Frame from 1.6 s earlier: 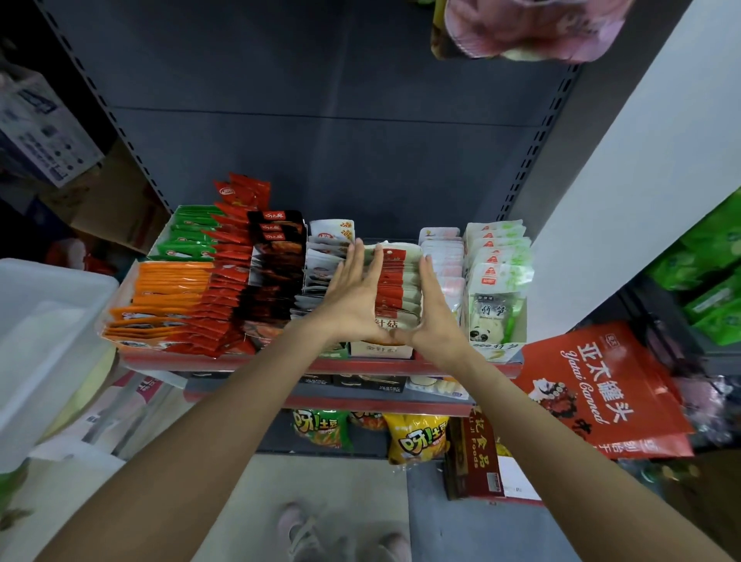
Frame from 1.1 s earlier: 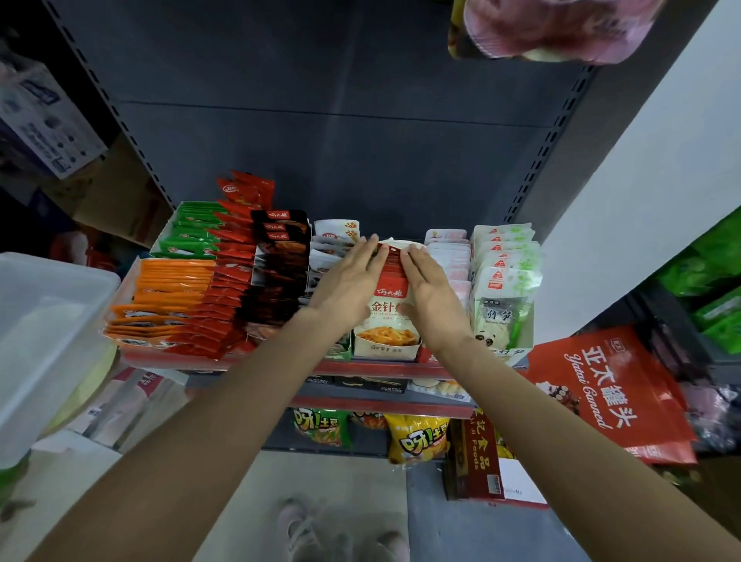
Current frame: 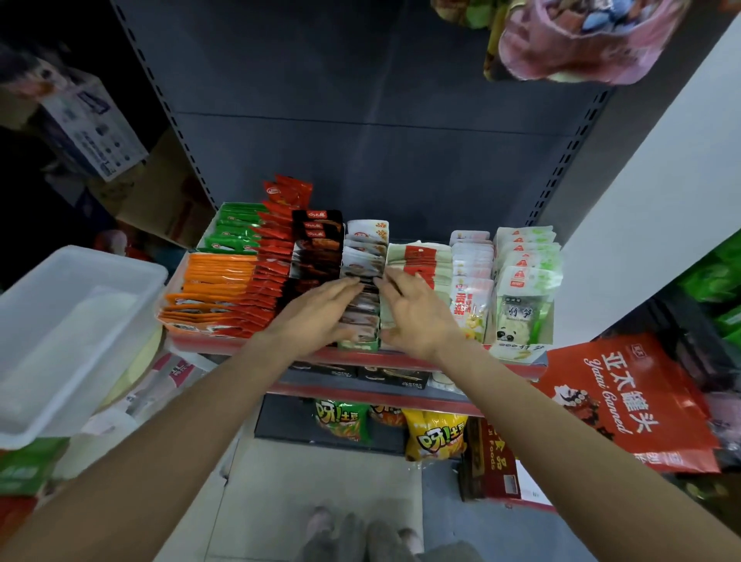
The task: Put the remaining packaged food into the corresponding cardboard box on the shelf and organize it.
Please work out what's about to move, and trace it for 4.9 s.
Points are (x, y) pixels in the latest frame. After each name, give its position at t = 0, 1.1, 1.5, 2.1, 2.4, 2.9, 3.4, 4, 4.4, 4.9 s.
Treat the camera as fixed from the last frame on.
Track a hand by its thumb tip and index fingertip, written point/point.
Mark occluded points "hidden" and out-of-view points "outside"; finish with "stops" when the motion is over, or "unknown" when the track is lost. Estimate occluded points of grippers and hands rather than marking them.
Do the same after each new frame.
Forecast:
left hand: (362, 334)/(363, 276) (347, 314)/(365, 258) (355, 321)/(354, 254) (350, 331)/(354, 278) (345, 329)/(348, 293) (342, 331)/(342, 302) (339, 329)/(340, 291) (360, 321)/(354, 241) (364, 319)/(350, 234) (363, 317)/(348, 235)
right hand: (380, 320)/(376, 266) (376, 366)/(360, 334) (390, 292)/(379, 280) (369, 272)/(367, 248) (374, 268)/(359, 257) (357, 282)/(367, 270) (367, 266)/(367, 266) (381, 259)/(371, 236) (372, 237)/(369, 229) (374, 246)/(365, 248)

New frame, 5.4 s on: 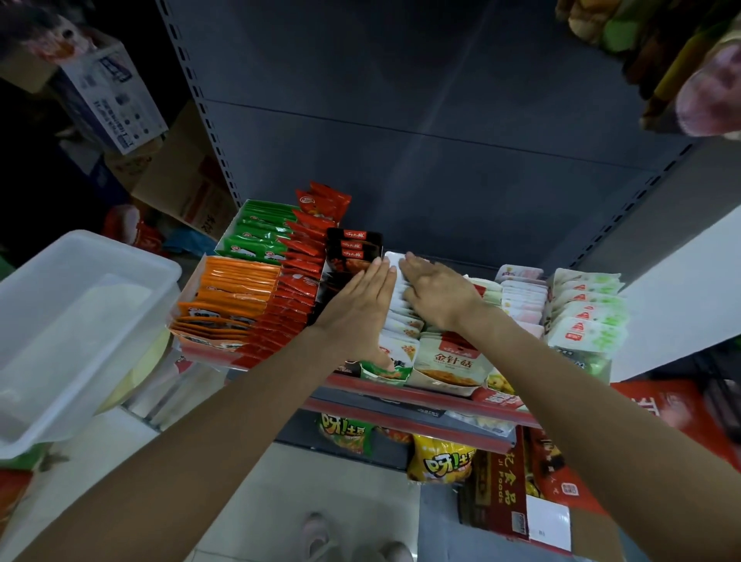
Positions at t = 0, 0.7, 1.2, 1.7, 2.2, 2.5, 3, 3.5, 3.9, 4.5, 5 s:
row of white and green snack packets: (399, 317) (396, 319) (384, 316) stops
row of black and red snack packets: (347, 273) (347, 273) (347, 298) (356, 298) stops
left hand: (399, 358)/(393, 258) (389, 346)/(386, 268) (316, 367)/(320, 302) (314, 320)/(315, 261) (324, 329)/(319, 271) (335, 339)/(322, 263) (326, 348)/(331, 264) (321, 339)/(323, 270) (318, 335)/(329, 286) (300, 376)/(310, 334) (307, 330)/(328, 260)
right hand: (405, 283)/(401, 251) (390, 329)/(399, 260) (327, 358)/(340, 292) (345, 302)/(349, 281) (351, 296)/(343, 293) (350, 298)/(336, 285) (320, 330)/(348, 277) (362, 293)/(355, 280) (356, 294)/(357, 281) (354, 297)/(355, 289) (371, 279)/(354, 246)

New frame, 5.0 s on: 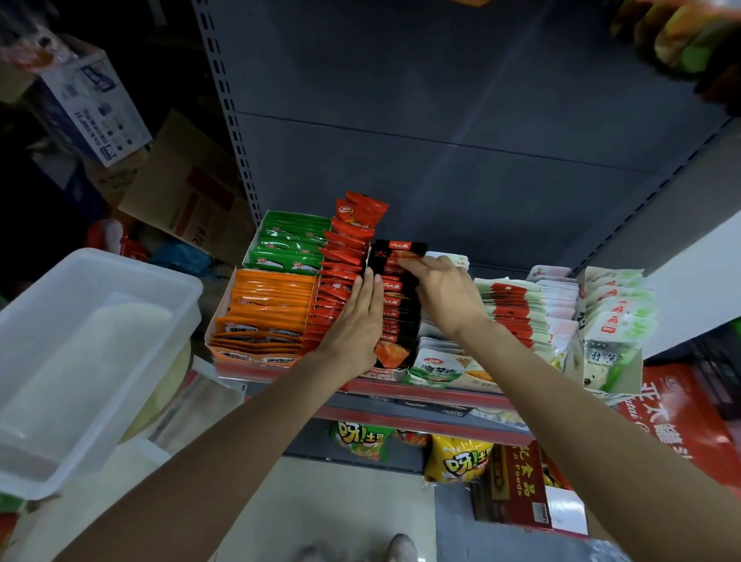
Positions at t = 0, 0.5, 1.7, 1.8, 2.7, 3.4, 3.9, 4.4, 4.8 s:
left hand: (358, 339)/(378, 269) (378, 354)/(385, 274) (377, 373)/(370, 317) (378, 382)/(367, 327) (374, 383)/(373, 326) (393, 347)/(383, 264) (396, 355)/(384, 262) (394, 355)/(382, 261) (394, 357)/(385, 252)
right hand: (419, 286)/(399, 254) (407, 298)/(400, 285) (399, 301)/(397, 277) (401, 293)/(399, 277) (424, 283)/(411, 275) (426, 278)/(407, 270) (417, 250)/(410, 250) (415, 250)/(410, 252) (419, 284)/(405, 250)

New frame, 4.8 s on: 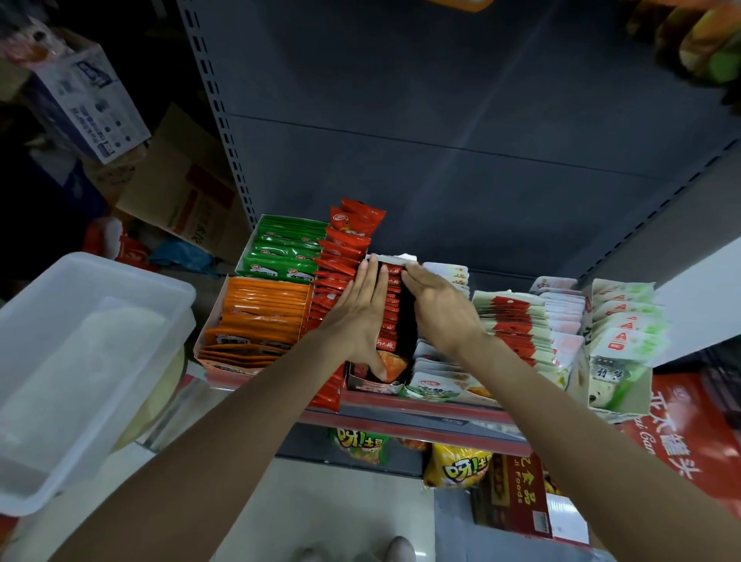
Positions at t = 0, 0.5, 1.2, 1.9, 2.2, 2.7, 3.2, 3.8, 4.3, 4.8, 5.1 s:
row of red snack packets: (335, 286) (335, 286) (335, 286) (324, 307) (321, 305) (325, 295) (322, 304) (330, 300) (328, 299) (335, 298) (335, 305)
left hand: (388, 374)/(380, 263) (373, 287)/(367, 264) (398, 299)/(396, 265) (319, 405)/(321, 325) (320, 348)/(323, 311) (310, 361)/(348, 313) (316, 344)/(323, 276) (325, 353)/(307, 269) (324, 356)/(316, 258) (326, 349)/(328, 251) (329, 347)/(329, 251)
right hand: (415, 298)/(401, 261) (412, 310)/(419, 269) (418, 297)/(433, 260) (336, 353)/(329, 325) (334, 393)/(332, 382) (328, 420)/(317, 374) (351, 321)/(351, 294) (343, 282)/(334, 280) (338, 308)/(336, 273) (350, 244)/(366, 194) (354, 244)/(349, 223)

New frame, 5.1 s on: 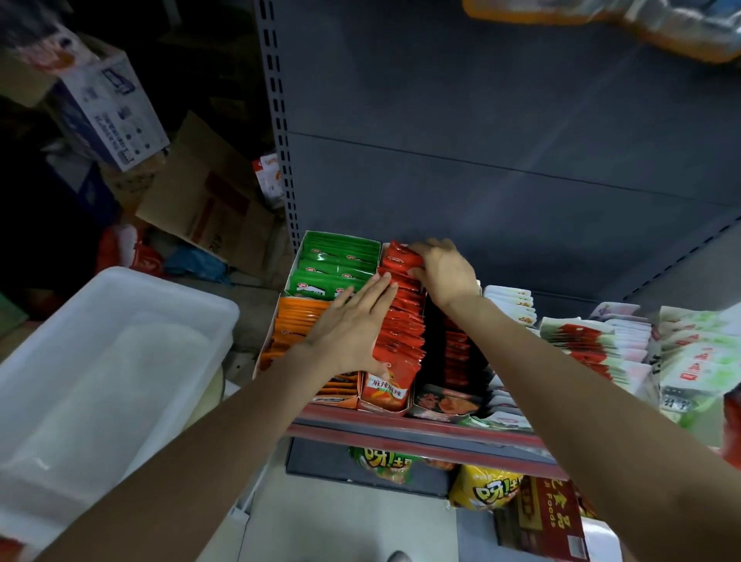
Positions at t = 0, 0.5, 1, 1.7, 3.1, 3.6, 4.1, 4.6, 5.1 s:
left hand: (395, 372)/(394, 273) (391, 365)/(390, 269) (404, 372)/(396, 284) (393, 268)/(381, 251) (390, 368)/(402, 280) (330, 348)/(342, 307) (274, 394)/(283, 322) (264, 391)/(284, 320) (263, 390)/(281, 318)
right hand: (414, 264)/(407, 242) (416, 266)/(407, 222) (418, 248)/(407, 237) (414, 270)/(407, 243) (400, 359)/(412, 285) (381, 372)/(404, 293) (305, 387)/(305, 330) (309, 393)/(316, 332) (304, 392)/(314, 335)

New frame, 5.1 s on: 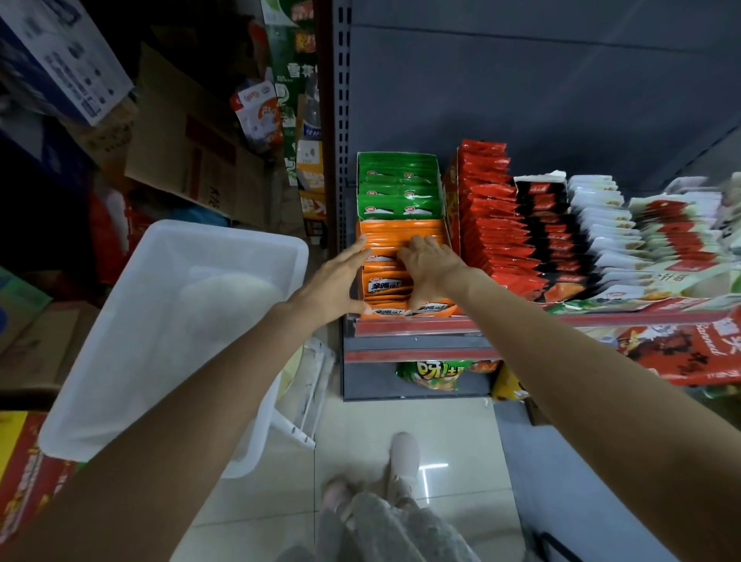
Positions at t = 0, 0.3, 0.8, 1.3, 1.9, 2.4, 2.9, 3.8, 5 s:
left hand: (372, 311)/(371, 241) (372, 310)/(371, 240) (387, 302)/(373, 233) (394, 305)/(390, 241) (395, 298)/(391, 247) (392, 295)/(389, 247) (393, 299)/(394, 222) (402, 233)/(400, 199) (389, 288)/(395, 234)
right hand: (407, 308)/(399, 255) (400, 303)/(401, 257) (400, 301)/(403, 247) (423, 316)/(416, 287) (419, 341)/(411, 307) (407, 328)/(406, 298) (431, 311)/(417, 290) (406, 305)/(421, 277) (420, 282)/(424, 235)

